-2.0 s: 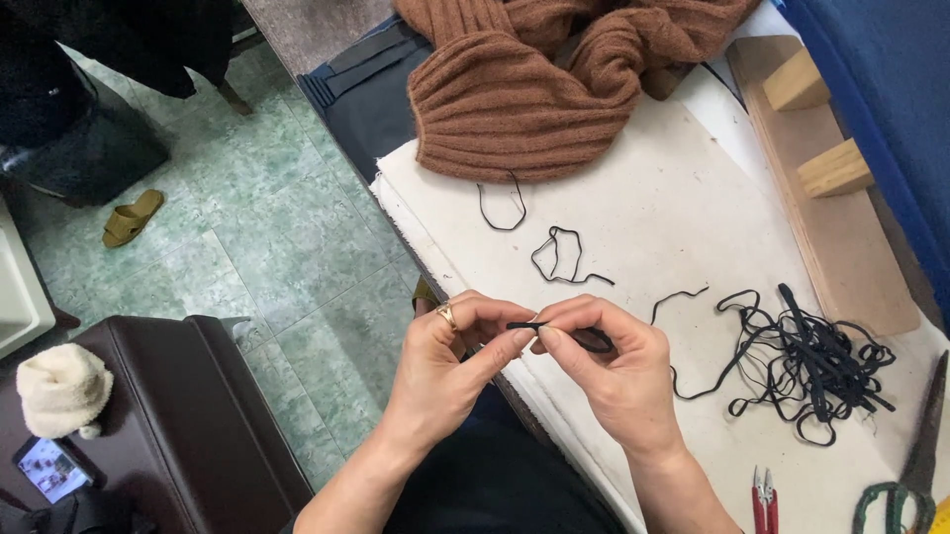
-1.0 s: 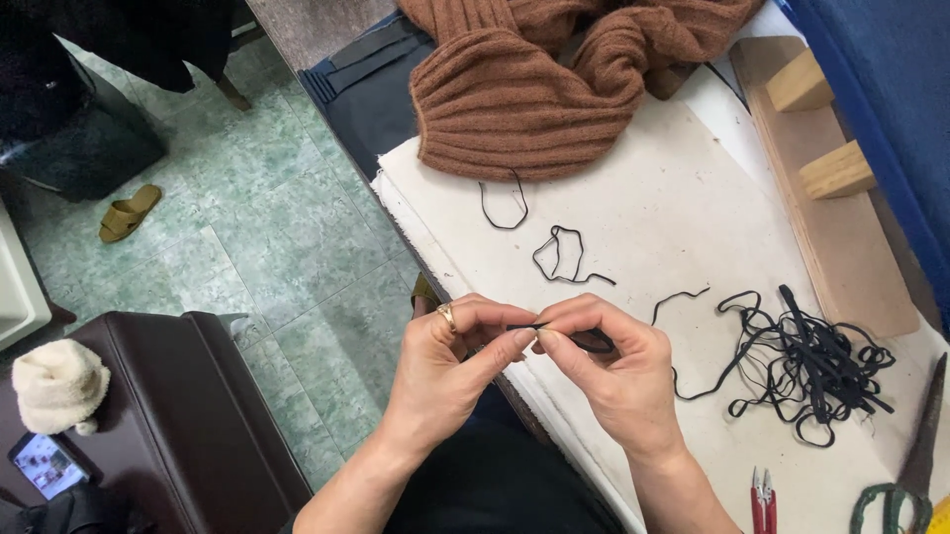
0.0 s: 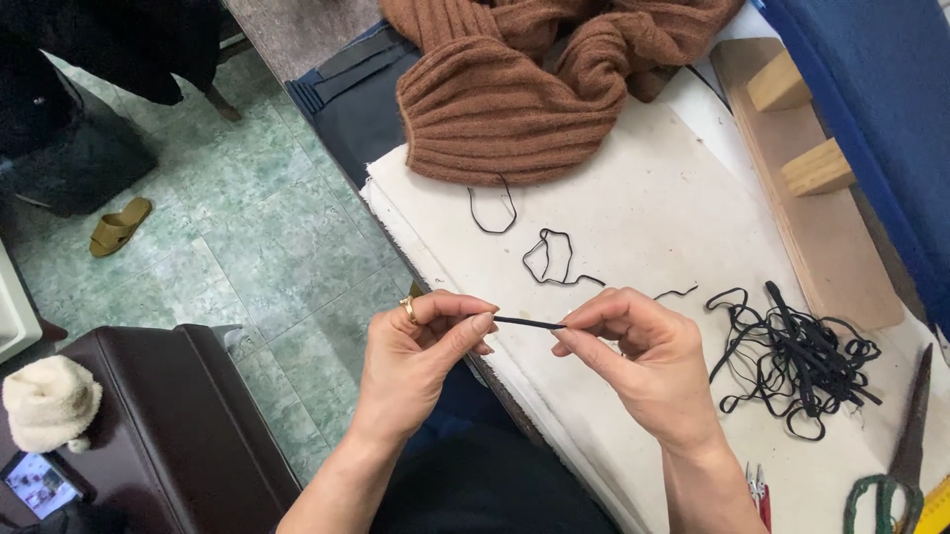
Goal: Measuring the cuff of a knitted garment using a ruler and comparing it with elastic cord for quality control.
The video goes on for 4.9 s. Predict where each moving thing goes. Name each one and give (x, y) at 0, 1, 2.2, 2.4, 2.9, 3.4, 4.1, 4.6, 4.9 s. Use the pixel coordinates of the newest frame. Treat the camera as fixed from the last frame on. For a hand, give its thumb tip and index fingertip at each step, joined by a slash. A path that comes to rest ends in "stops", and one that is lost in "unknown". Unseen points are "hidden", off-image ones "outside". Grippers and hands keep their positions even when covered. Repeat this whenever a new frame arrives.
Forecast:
short black elastic cord: (528, 322) (522, 325) (524, 327) (513, 318) (533, 337) (499, 309) (507, 318) (510, 327) (503, 320)
small white chalk piece: hidden hidden (568, 311) (569, 312) (570, 313) (571, 314) (548, 303) (517, 318) (510, 328)
left hand: (488, 321)/(489, 311) (481, 326)/(482, 318) (473, 325)/(474, 317) (477, 312)/(478, 288) (524, 344)/(534, 332) (485, 322)/(493, 326) (504, 322)/(509, 324) (502, 325)/(505, 335) (500, 321)/(501, 334)
right hand: (563, 337)/(570, 332) (559, 336)/(561, 332) (576, 342)/(616, 352) (557, 335)/(586, 351) (540, 341)/(567, 356) (581, 315)/(581, 307) (552, 313)/(548, 296) (528, 320)/(524, 316) (525, 328)/(521, 324)

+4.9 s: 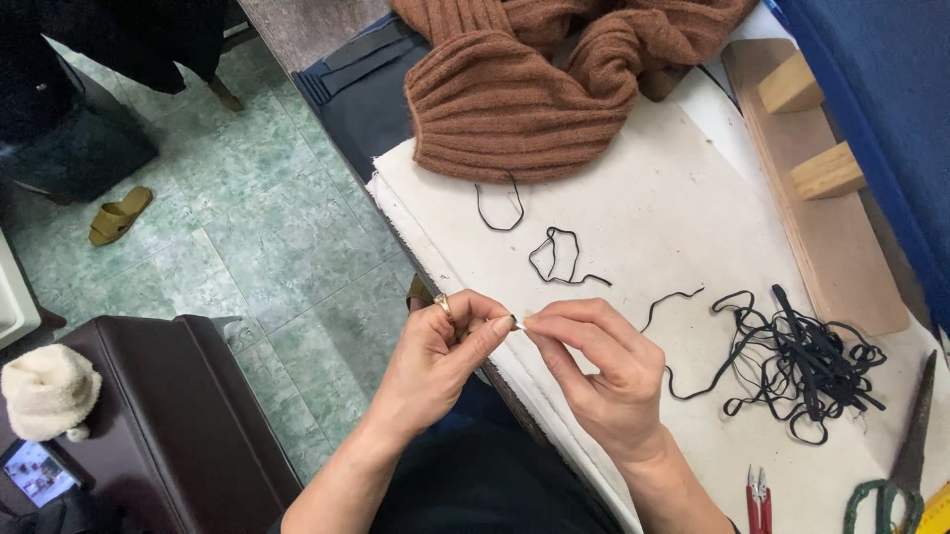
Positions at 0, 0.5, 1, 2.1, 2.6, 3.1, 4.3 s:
short black elastic cord: (512, 319) (509, 312) (523, 204) (485, 230) stops
short black elastic cord: (576, 264) (576, 264) (576, 264) (382, 353) (284, 375) (200, 443) (217, 462)
small white chalk piece: (521, 328) (531, 312) (588, 311) hidden (553, 357) stops
left hand: (509, 321)/(510, 333) (504, 313)/(505, 325) (529, 216)/(520, 197) (359, 348)/(363, 333) (292, 404)/(302, 410) (204, 458)/(210, 448) (213, 473)/(224, 455)
right hand: (535, 328)/(532, 324) (541, 326)/(536, 321) (592, 317)/(587, 309) (391, 363)/(393, 375) (325, 387)/(324, 389) (247, 495)/(262, 491) (257, 513)/(267, 513)

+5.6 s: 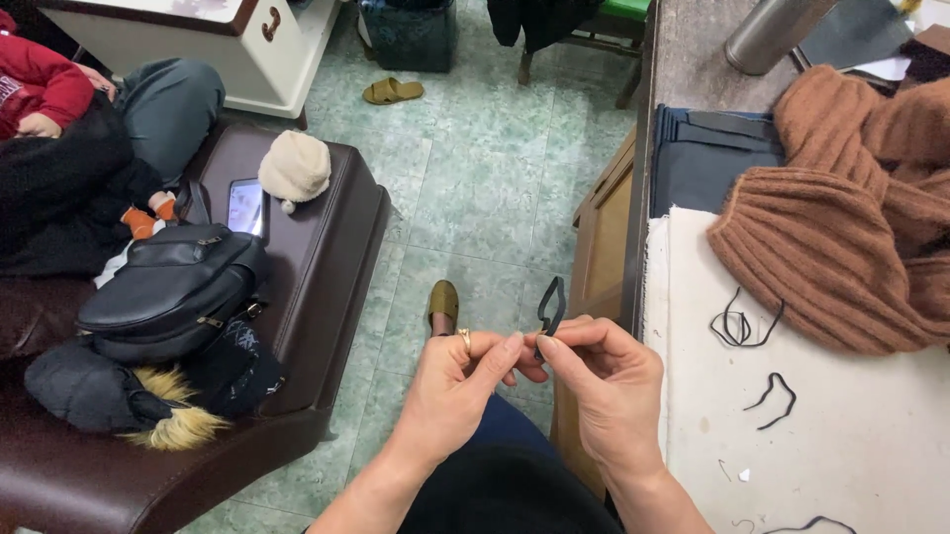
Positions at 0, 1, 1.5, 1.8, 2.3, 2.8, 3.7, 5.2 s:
short black elastic cord: (552, 304) (526, 340) (559, 363) (562, 362) (577, 363) (579, 364) (534, 355) (531, 344)
left hand: (521, 338)/(547, 355) (527, 361)/(521, 369) (532, 377)/(522, 378) (526, 369)/(521, 371) (539, 386)/(533, 357) (536, 368)/(533, 365) (502, 350)/(504, 351) (478, 339)/(481, 340)
right hand: (544, 344)/(551, 348) (602, 324)/(614, 284) (548, 373)/(538, 366) (544, 368)/(542, 368) (548, 363)/(548, 367) (547, 364)/(547, 368) (553, 372)/(547, 366) (572, 359)/(588, 373)

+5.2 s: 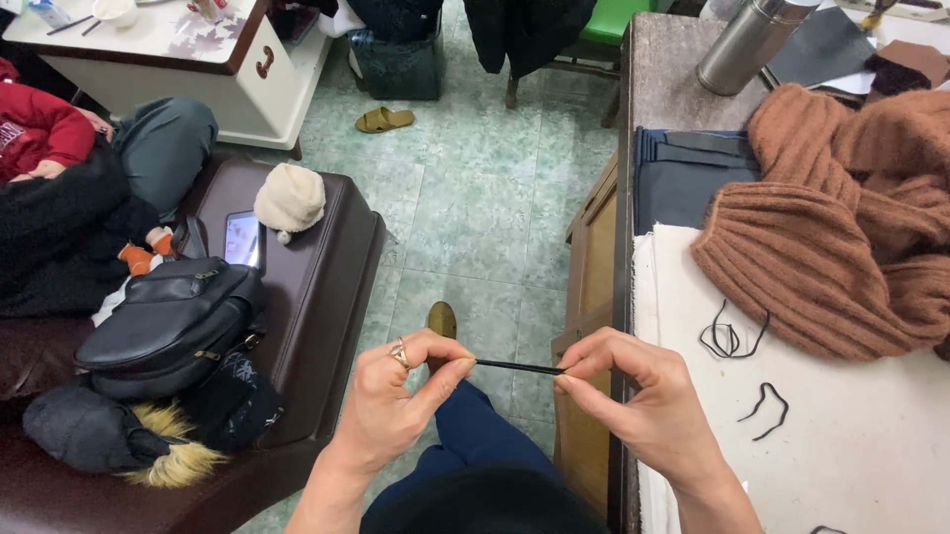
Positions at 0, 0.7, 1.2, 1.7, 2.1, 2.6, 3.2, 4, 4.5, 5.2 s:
short black elastic cord: (518, 366) (516, 364) (517, 364) (532, 389) (540, 390) (518, 377) (521, 374) (520, 367) (524, 365) (564, 387)
left hand: (467, 363)/(470, 364) (470, 365)/(469, 368) (467, 365)/(467, 370) (505, 394)/(496, 401) (501, 385)/(497, 393) (477, 372)/(476, 382) (470, 368)/(468, 379) (470, 366)/(466, 376) (486, 360)/(479, 347) (559, 386)/(566, 387)
right hand: (558, 379)/(574, 392) (562, 372)/(549, 365) (567, 372)/(558, 369) (504, 408)/(488, 366) (518, 398)/(508, 380) (550, 387)/(540, 380) (566, 390)/(548, 362) (581, 373)/(570, 368) (559, 380)/(556, 387) (572, 389)/(570, 402)

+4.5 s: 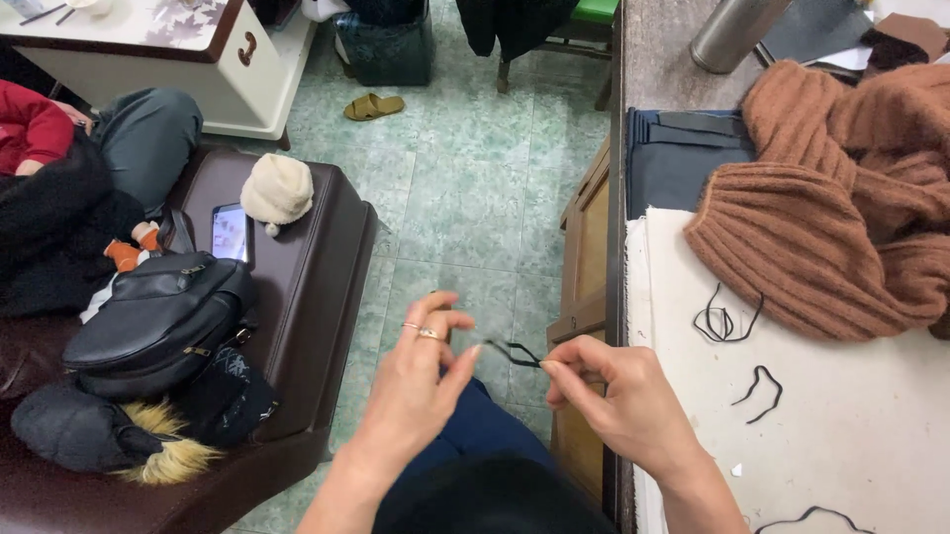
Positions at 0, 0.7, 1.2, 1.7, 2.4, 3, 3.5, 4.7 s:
short black elastic cord: (515, 353) (558, 374) (591, 382) (596, 373) (637, 388) (631, 380) (630, 377) (740, 322)
small white chalk piece: (736, 469) (736, 469) (736, 469) (736, 469) (716, 395) (656, 378) (655, 377) (733, 458)
left hand: (476, 350)/(468, 336) (550, 374)/(557, 375) (586, 386)/(584, 386) (597, 373)/(590, 384) (642, 380)/(641, 387) (637, 381)/(636, 388) (635, 375)/(636, 385) (768, 435)/(766, 381)
right hand: (550, 368)/(547, 376) (563, 378)/(562, 391) (600, 384)/(597, 404) (775, 472)/(764, 479) (716, 403)/(714, 392) (670, 385)/(672, 379) (669, 382)/(675, 379) (807, 466)/(789, 462)

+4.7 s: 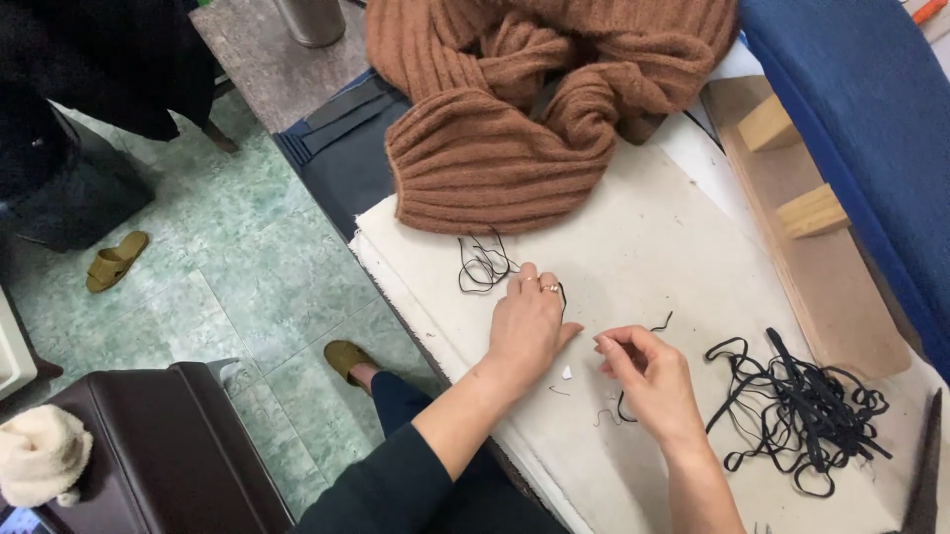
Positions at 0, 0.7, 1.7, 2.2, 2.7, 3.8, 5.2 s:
short black elastic cord: (563, 297) (537, 344) (390, 442) (389, 453) (396, 448) (396, 448) (388, 435)
left hand: (580, 329)/(547, 289) (528, 356)/(518, 354) (369, 446)/(367, 451) (396, 471)/(383, 425) (388, 459)/(400, 441) (390, 459)/(400, 441) (346, 434)/(353, 429)
right hand: (606, 343)/(598, 347) (526, 363)/(515, 330) (398, 459)/(401, 456) (407, 455)/(408, 462) (404, 458)/(405, 465) (409, 452)/(412, 463) (435, 442)/(438, 447)

